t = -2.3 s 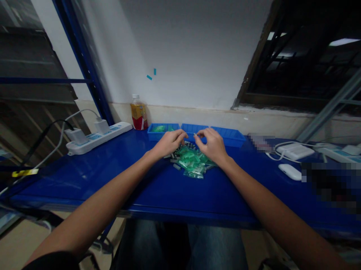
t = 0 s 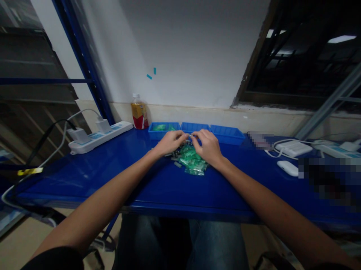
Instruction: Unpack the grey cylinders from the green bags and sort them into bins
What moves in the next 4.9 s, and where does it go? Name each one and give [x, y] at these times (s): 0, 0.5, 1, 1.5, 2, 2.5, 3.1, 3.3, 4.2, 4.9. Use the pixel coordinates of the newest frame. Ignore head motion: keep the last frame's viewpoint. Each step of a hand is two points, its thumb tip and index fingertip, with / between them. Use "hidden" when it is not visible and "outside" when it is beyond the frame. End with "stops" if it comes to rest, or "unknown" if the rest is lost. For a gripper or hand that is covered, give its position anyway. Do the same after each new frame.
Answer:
small grey cylinder: hidden hidden hidden hidden hidden hidden hidden [179, 141] [191, 136] [190, 137]
left hand: [187, 137]/[186, 141] [178, 145]/[178, 147] [176, 139]/[175, 140] [185, 140]/[185, 141] [187, 140]/[190, 136] [189, 137]/[189, 142] [177, 147]/[178, 147] [178, 143]/[180, 142] [188, 141]/[190, 136] [189, 136]/[188, 142]
right hand: [194, 137]/[192, 136] [218, 131]/[219, 133] [196, 137]/[198, 137] [189, 142]/[189, 141] [191, 139]/[191, 140] [192, 139]/[190, 138] [218, 131]/[217, 133] [212, 132]/[212, 131] [192, 139]/[190, 141] [191, 139]/[189, 139]

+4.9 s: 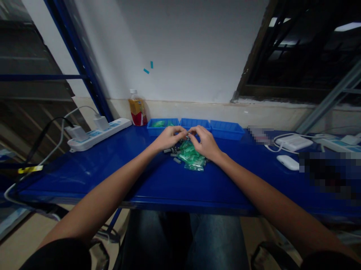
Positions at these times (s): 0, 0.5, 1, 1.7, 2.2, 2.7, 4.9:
left hand: [187, 133]/[187, 138] [178, 143]/[177, 142] [186, 135]/[185, 139] [186, 134]/[188, 136] [187, 137]/[190, 131] [188, 133]/[186, 139] [172, 141]/[174, 140]
right hand: [190, 136]/[188, 135] [215, 126]/[216, 129] [188, 139]/[187, 137] [190, 136]/[190, 135] [192, 133]/[191, 139] [190, 137]/[188, 136] unknown

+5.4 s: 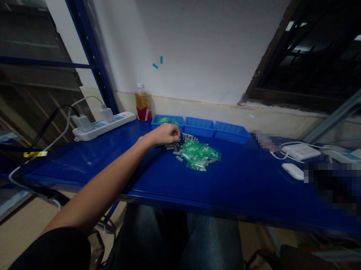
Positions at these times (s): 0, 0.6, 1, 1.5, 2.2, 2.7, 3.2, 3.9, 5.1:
small grey cylinder: [179, 137] [192, 130] [194, 132] [196, 131] [216, 125] hidden hidden hidden hidden
small grey cylinder: hidden hidden hidden hidden hidden hidden [185, 133] [197, 131] [196, 131]
left hand: [177, 138]/[178, 138] [191, 127]/[189, 133] [194, 128]/[191, 135] [194, 135]/[196, 134] [176, 139]/[177, 141] [174, 142]/[177, 144] [182, 134]/[183, 136] [196, 142]/[196, 133] [194, 133]/[194, 133]

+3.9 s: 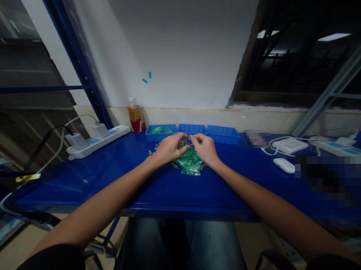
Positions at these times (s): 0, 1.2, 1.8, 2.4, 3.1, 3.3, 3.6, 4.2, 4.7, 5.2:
small grey cylinder: [189, 137] [187, 137] [209, 130] hidden hidden hidden hidden hidden hidden hidden
small grey cylinder: hidden hidden hidden hidden [185, 141] [187, 139] [186, 138] [209, 127] hidden hidden
small grey cylinder: hidden hidden hidden hidden hidden hidden hidden hidden [175, 140] [185, 141]
left hand: [189, 147]/[188, 139] [185, 139]/[186, 139] [169, 146]/[172, 148] [168, 150]/[170, 153] [180, 142]/[182, 144] [185, 143]/[187, 140] [185, 141]/[186, 140] [169, 149]/[171, 150] [175, 142]/[175, 143] [184, 140]/[184, 144]
right hand: [190, 136]/[189, 141] [189, 140]/[188, 139] [208, 131]/[209, 133] [216, 132]/[216, 134] [187, 144]/[186, 143] [188, 140]/[189, 142] [188, 140]/[188, 142] [209, 129]/[210, 131] [209, 132]/[210, 132] [187, 144]/[186, 143]

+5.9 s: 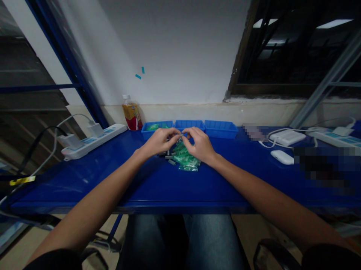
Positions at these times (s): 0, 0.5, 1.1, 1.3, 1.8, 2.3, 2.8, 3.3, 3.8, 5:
small grey cylinder: hidden hidden hidden hidden hidden [179, 133] [182, 134] [188, 122] [187, 124] hidden
left hand: [181, 136]/[182, 137] [168, 149]/[164, 148] [180, 138]/[179, 136] [180, 136]/[179, 132] [171, 145]/[170, 144] [179, 136]/[181, 134] [180, 136]/[181, 135] [166, 135]/[168, 136] [171, 141]/[170, 141] [176, 135]/[176, 139]
right hand: [184, 138]/[182, 135] [211, 125]/[212, 127] [183, 140]/[181, 135] [184, 139]/[183, 138] [214, 126]/[215, 128] [187, 138]/[186, 132] [184, 135]/[184, 137] [190, 123]/[192, 125] [187, 126]/[189, 125] [179, 139]/[178, 137]

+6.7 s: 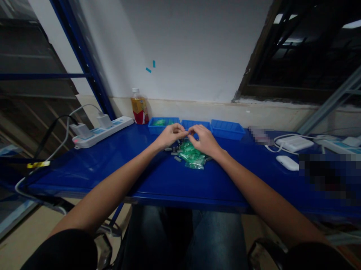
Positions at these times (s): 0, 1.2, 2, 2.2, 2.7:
small grey cylinder: [188, 133] [184, 131] [189, 124] [192, 122] [191, 129]
left hand: [188, 133]/[184, 133] [184, 128]/[180, 130] [180, 130]/[181, 136] [177, 137]/[180, 136] [178, 140]/[177, 140]
right hand: [189, 136]/[188, 136] [186, 134]/[184, 131] [191, 125]/[192, 126] [192, 122]/[194, 123] [192, 131]/[191, 132]

